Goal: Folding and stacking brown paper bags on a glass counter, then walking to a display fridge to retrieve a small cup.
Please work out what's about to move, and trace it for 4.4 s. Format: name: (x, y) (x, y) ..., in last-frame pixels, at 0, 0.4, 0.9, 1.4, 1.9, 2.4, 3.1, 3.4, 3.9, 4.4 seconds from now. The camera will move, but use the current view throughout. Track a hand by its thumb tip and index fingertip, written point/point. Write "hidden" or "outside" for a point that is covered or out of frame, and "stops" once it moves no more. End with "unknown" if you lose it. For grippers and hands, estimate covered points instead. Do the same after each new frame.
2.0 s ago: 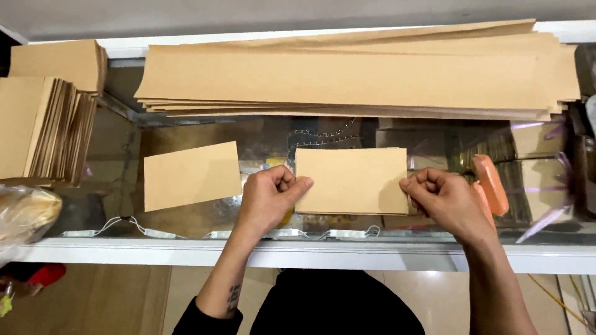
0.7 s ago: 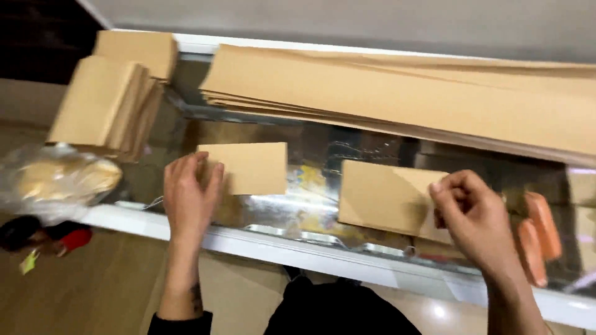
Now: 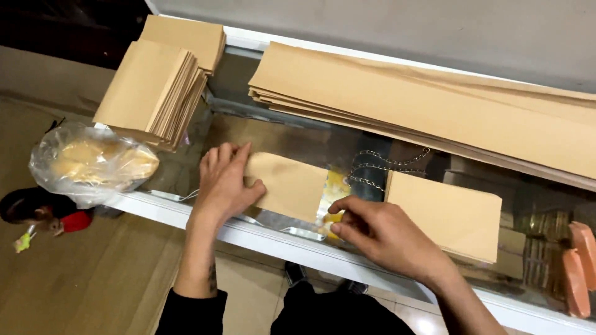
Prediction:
single flat brown paper bag: (284, 186) (276, 187) (331, 204) (434, 203) (444, 215) (439, 216) hidden hidden hidden hidden
small stack of brown paper bags: (443, 216) (443, 216) (443, 216) (443, 216) (443, 216) (463, 220) (467, 220) (468, 223) (470, 225) (471, 227)
left hand: (261, 183)/(249, 143) (246, 185)/(247, 169) (295, 171)/(293, 165) (380, 185)/(373, 191) (400, 204)/(385, 210) (401, 208)/(386, 205) (414, 206)/(420, 171) (419, 214)/(417, 182) (419, 218)/(417, 184) (419, 220)/(422, 184)
right hand: (333, 227)/(330, 216) (340, 215)/(339, 194) (390, 206)/(383, 200) (488, 213)/(491, 221) (494, 224)/(501, 242) (486, 227)/(495, 245) (508, 217)/(505, 225) (514, 217)/(506, 224) stops

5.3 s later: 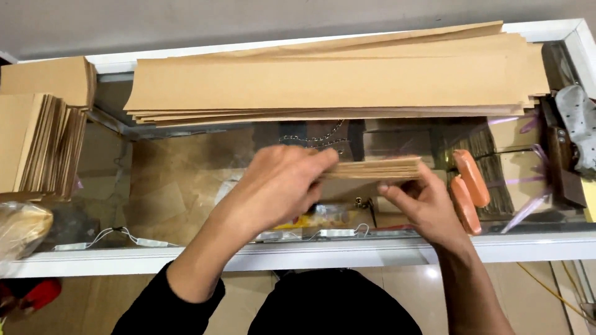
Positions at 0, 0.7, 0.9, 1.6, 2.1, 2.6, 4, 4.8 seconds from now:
small stack of brown paper bags: (365, 173) (357, 166) (348, 179) (349, 177) (347, 172) (351, 175) (349, 179) (313, 176)
left hand: (310, 192)/(330, 171) (309, 192)/(303, 160) (302, 198)/(301, 172) (306, 202)/(303, 168) (309, 200)/(301, 165) (311, 195)/(300, 163) (313, 203)/(300, 167) (267, 192)/(264, 170)
right hand: (381, 192)/(384, 164) (392, 190)/(406, 154) (382, 185)/(388, 166) (386, 190)/(389, 162) (387, 195)/(389, 162) (386, 194)/(389, 161) (382, 184)/(382, 171) (353, 190)/(348, 167)

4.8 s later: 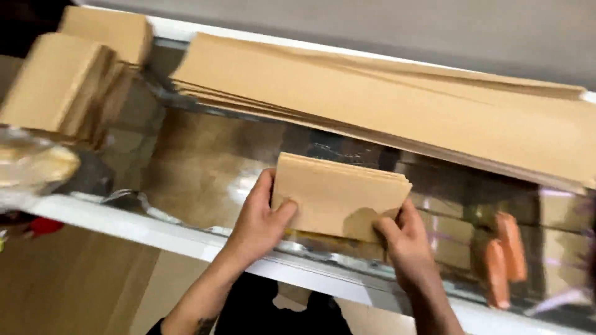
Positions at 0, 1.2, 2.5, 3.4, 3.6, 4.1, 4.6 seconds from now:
small stack of brown paper bags: (340, 197) outside (94, 22) (105, 18) (105, 18) hidden hidden
orange wrapped sausage: (511, 246) (511, 246) (511, 246) (511, 246) (511, 246) (511, 246) (539, 252)
left hand: (290, 202)/(292, 178) outside (54, 18)/(64, 22) (135, 138)/(142, 104) (287, 248)/(301, 219) (421, 315)/(435, 288) (463, 287)/(467, 260)
right hand: (377, 223)/(377, 197) outside (105, 21)/(139, 21) (229, 141)/(231, 126) (403, 252)/(413, 236) (529, 257)/(550, 247) (545, 232)/(531, 244)

